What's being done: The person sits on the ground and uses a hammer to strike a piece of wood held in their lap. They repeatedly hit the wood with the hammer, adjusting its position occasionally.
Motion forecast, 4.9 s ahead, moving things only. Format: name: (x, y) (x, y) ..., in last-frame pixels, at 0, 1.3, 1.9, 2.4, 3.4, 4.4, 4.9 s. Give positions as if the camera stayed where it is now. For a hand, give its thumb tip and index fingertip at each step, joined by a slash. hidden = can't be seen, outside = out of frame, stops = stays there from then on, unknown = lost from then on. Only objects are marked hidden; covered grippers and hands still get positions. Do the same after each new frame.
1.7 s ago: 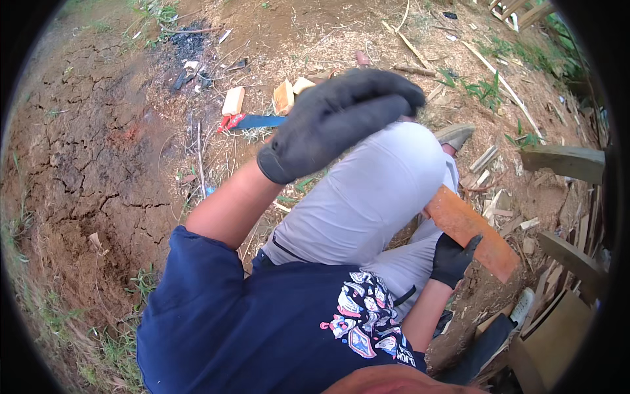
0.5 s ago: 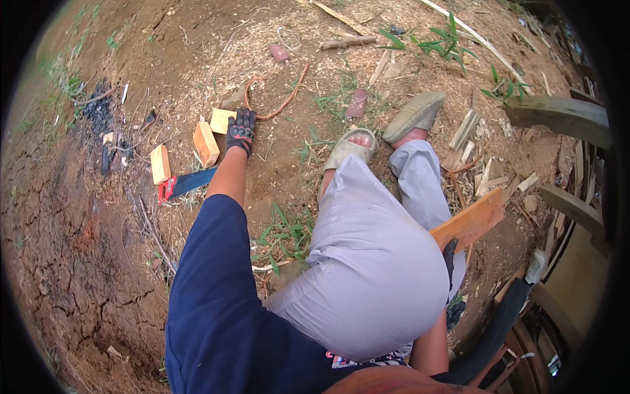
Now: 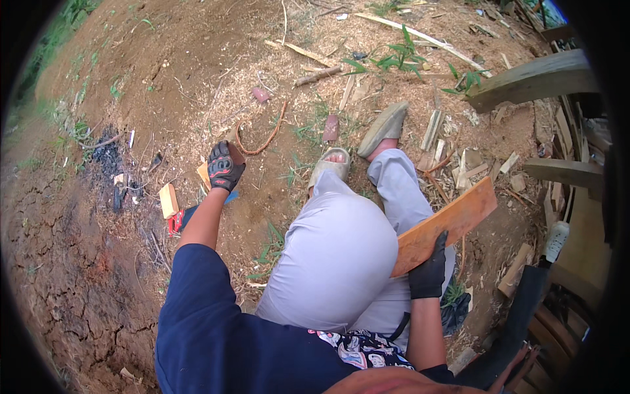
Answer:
long thin orange wooden board: (441, 229) (468, 259) (463, 256) (479, 249) (479, 235) (489, 275) (447, 268)
thick reddish-brown wood block: (233, 155) (512, 229) (465, 121) (448, 145) hidden hidden hidden
left hand: (241, 161)/(226, 140) (573, 153)/(567, 145) (445, 58)/(468, 69) (455, 86)/(463, 110) (483, 183)/(498, 200) (506, 279)/(504, 243) (463, 274)/(458, 250)
right hand: (447, 236)/(428, 225) (471, 274)/(454, 251) (467, 269)/(446, 250) (470, 276)/(449, 256) (489, 291)/(505, 248) (499, 288)/(499, 269) (453, 296)/(449, 288)

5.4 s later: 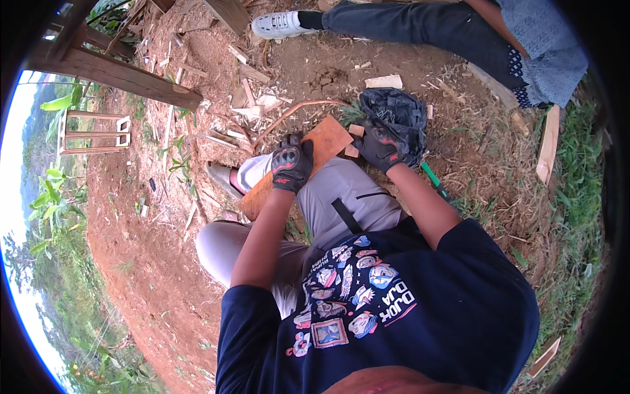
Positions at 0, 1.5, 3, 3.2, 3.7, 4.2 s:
left hand: (309, 141)/(299, 135) (347, 157)/(329, 117) stops
right hand: (351, 139)/(354, 128) (350, 154)/(340, 119) stops

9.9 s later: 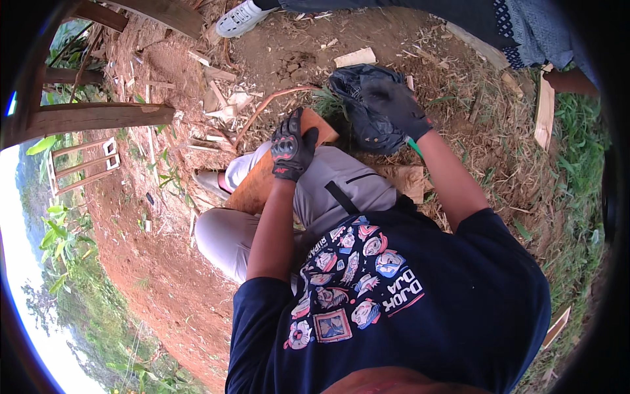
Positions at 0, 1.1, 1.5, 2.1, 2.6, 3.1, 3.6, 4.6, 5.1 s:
long thin orange wooden board: (279, 163) (276, 163) (278, 167) (278, 167) (278, 167) (278, 167) (278, 167) (278, 167) (279, 149)
thick reddish-brown wood block: hidden hidden hidden (253, 135) (253, 135) (227, 171) (253, 153) (356, 92) (351, 132)
black plastic bag: (371, 106) (372, 102) (367, 94) stops
small metal nail: hidden hidden hidden (303, 108) (186, 153) (165, 166) (147, 182) hidden hidden
left hand: (314, 131)/(299, 110) (308, 123)/(297, 109) (301, 117)/(293, 106) (301, 118)/(304, 110) (179, 161)/(182, 154) (157, 176)/(161, 169) (145, 200)/(147, 184) (239, 135)/(240, 138) (257, 138)/(256, 140)
right hand: (367, 100)/(362, 88) (375, 88)/(371, 83) (366, 95)/(363, 87) (315, 113)/(308, 106) (315, 109)/(316, 92) (237, 172)/(235, 166) (243, 171)/(238, 165) (364, 106)/(383, 62) (351, 148)/(353, 110)

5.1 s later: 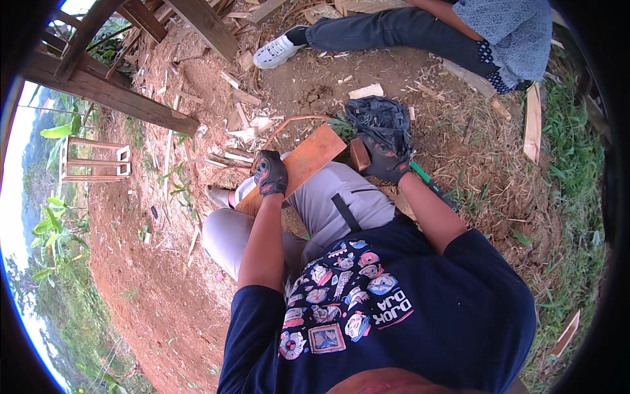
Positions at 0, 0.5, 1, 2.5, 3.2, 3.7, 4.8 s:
long thin orange wooden board: (295, 165) (311, 168) (310, 169) (320, 174) (322, 173) (321, 175) (317, 177)
thick reddish-brown wood block: (360, 154) (376, 154) (390, 143) (383, 156) (384, 167) hidden hidden
left hand: (276, 155)/(274, 158) (300, 143)/(295, 144) (293, 146)/(289, 148) (312, 146)/(305, 146) (313, 145)/(307, 145) (315, 146)/(308, 146) (371, 163)/(371, 157)
right hand: (360, 170)/(362, 136) (368, 171)/(382, 144) (388, 163)/(402, 122) (376, 173)/(377, 137) (375, 178)/(376, 139) (374, 180)/(375, 141) (419, 190)/(427, 172)

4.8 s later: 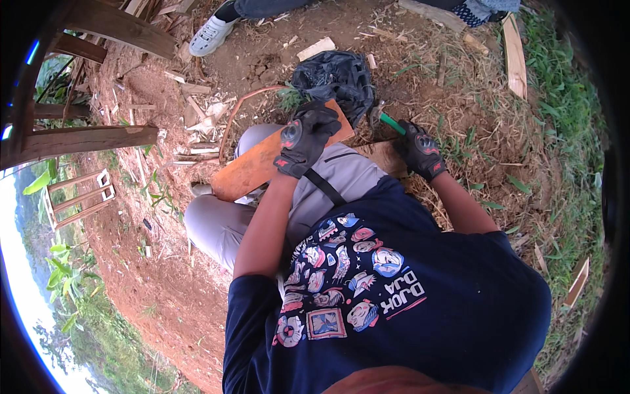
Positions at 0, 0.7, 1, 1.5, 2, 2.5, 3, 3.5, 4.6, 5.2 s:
green-handled claw hammer: (398, 127) (398, 127) (396, 126) (397, 130) (388, 132) (382, 135) (379, 140) (381, 143) (358, 108) (372, 98)
left hand: (332, 126)/(331, 120) (336, 125)/(334, 119) (337, 126)/(336, 124) (342, 127)/(338, 124) (347, 130)/(343, 128) (348, 128)/(341, 127) (350, 131)/(341, 126) (350, 133)/(342, 127) (324, 122)/(304, 119) (321, 118)/(302, 118)
right hand: (396, 143)/(401, 121) (399, 141)/(402, 122) (403, 139)/(403, 123) (403, 136)/(403, 123) (405, 144)/(400, 127) (396, 148)/(390, 127) (394, 153)/(389, 132) (395, 156)/(390, 135) (358, 121)/(360, 121) (375, 109)/(377, 97)

